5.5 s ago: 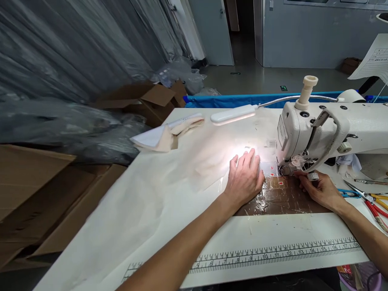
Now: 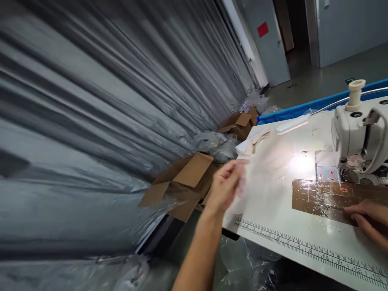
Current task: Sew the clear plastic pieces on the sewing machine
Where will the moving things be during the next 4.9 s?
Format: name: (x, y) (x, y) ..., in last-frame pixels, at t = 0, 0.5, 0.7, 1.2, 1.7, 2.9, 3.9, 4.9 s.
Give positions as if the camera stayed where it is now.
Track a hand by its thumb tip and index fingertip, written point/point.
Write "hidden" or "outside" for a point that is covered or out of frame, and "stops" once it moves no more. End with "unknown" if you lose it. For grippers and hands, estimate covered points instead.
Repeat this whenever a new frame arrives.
sheer clear plastic piece: (238, 190) (235, 194) (242, 182) (274, 167) (334, 206) (324, 192) (333, 187) (333, 186)
left hand: (244, 167)/(248, 166) (244, 172)/(242, 167) (253, 162)/(254, 160) (274, 157)/(276, 159) (347, 225)/(353, 219) (314, 165)/(311, 165) (319, 175)/(323, 169) (338, 195)/(342, 197)

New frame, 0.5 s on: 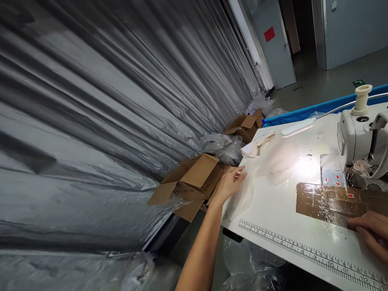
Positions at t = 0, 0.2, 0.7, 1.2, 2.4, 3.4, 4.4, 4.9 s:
sheer clear plastic piece: (239, 194) (247, 182) (279, 169) (340, 210) (330, 196) (339, 191) (339, 190) (340, 188)
left hand: (249, 173)/(247, 168) (258, 163)/(259, 161) (279, 159)/(280, 161) (354, 231)/(360, 225) (319, 168)/(316, 167) (324, 178)/(329, 172) (345, 200)/(349, 201) (348, 200)/(346, 204)

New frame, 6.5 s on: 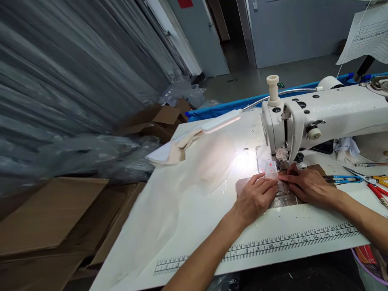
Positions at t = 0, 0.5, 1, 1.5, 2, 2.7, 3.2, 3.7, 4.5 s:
sheer clear plastic piece: (273, 176) (272, 173) (274, 174) (273, 177) (273, 175) (270, 169) (269, 168) (270, 169) (272, 173)
left hand: (275, 186)/(279, 189) (277, 186)/(280, 187) (277, 186)/(282, 187) (272, 180)/(272, 179) (277, 180)/(279, 176) (276, 176)/(278, 169) (275, 176)/(279, 167) (276, 176)/(278, 167) (276, 185)/(278, 186)
right hand: (287, 181)/(277, 177) (290, 177)/(280, 174) (289, 180)/(277, 175) (289, 188)/(278, 186) (290, 188)/(278, 187) (288, 185)/(279, 182) (287, 185)/(278, 182) (287, 184)/(277, 181) (287, 183)/(277, 179)

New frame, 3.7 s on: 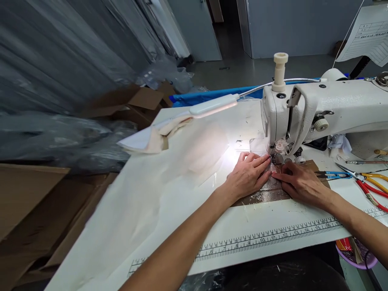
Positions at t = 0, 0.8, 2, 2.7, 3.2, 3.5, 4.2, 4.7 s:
sheer clear plastic piece: (264, 162) (266, 167) (266, 166) (263, 163) (263, 159) (262, 157) (259, 148) (259, 147)
left hand: (271, 170)/(273, 161) (270, 179)/(272, 180) (271, 183)/(272, 184) (268, 182)/(272, 181) (269, 180)/(273, 173) (271, 179)/(271, 170) (271, 176)/(270, 163) (272, 176)/(270, 160)
right hand: (281, 179)/(271, 175) (282, 178)/(271, 173) (282, 178)/(272, 176) (280, 176)/(270, 170) (280, 176)/(271, 169) (280, 175)/(271, 167) (286, 157)/(289, 167) (289, 164)/(287, 168)

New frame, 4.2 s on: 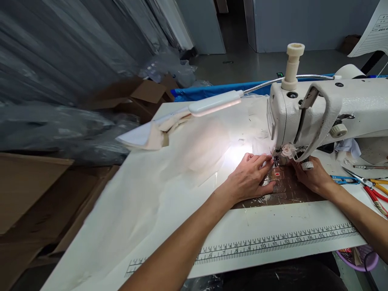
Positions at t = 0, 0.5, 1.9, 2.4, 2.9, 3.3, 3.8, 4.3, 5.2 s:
sheer clear plastic piece: (263, 149) (262, 148) (253, 141) (221, 143) hidden hidden hidden hidden hidden
sheer clear plastic piece: hidden hidden hidden hidden (104, 233) (99, 259) (98, 247) (176, 216) (274, 195)
left hand: (275, 179)/(274, 165) (275, 179)/(274, 161) (263, 146)/(262, 142) (245, 145)/(250, 139) (137, 172)/(141, 160) (144, 212)/(131, 211) (85, 213)/(104, 212) (179, 194)/(186, 197) (262, 183)/(262, 185)
right hand: (291, 159)/(293, 170) (294, 167)/(292, 171) (295, 170)/(290, 175) (294, 176)/(284, 171) (294, 179)/(285, 174) (292, 178)/(287, 171) (290, 177)/(285, 170) (292, 177)/(286, 172) (296, 176)/(286, 176)

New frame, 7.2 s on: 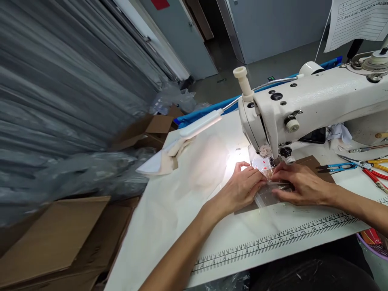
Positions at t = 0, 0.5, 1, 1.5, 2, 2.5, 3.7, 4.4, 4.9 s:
sheer clear plastic piece: (267, 184) (261, 188) (260, 180) (264, 173) stops
left hand: (263, 180)/(264, 186) (249, 172)/(247, 179) (257, 156)/(256, 158) (271, 188)/(272, 189) (268, 186)/(271, 189) (268, 187)/(270, 188) (270, 190)/(271, 190) stops
right hand: (273, 189)/(270, 181) (271, 188)/(278, 200) (272, 176)/(270, 176) (281, 176)/(273, 174) (279, 173)/(270, 171) (280, 176)/(270, 170) (286, 174)/(272, 173) (284, 177)/(270, 176) (283, 185)/(272, 188)

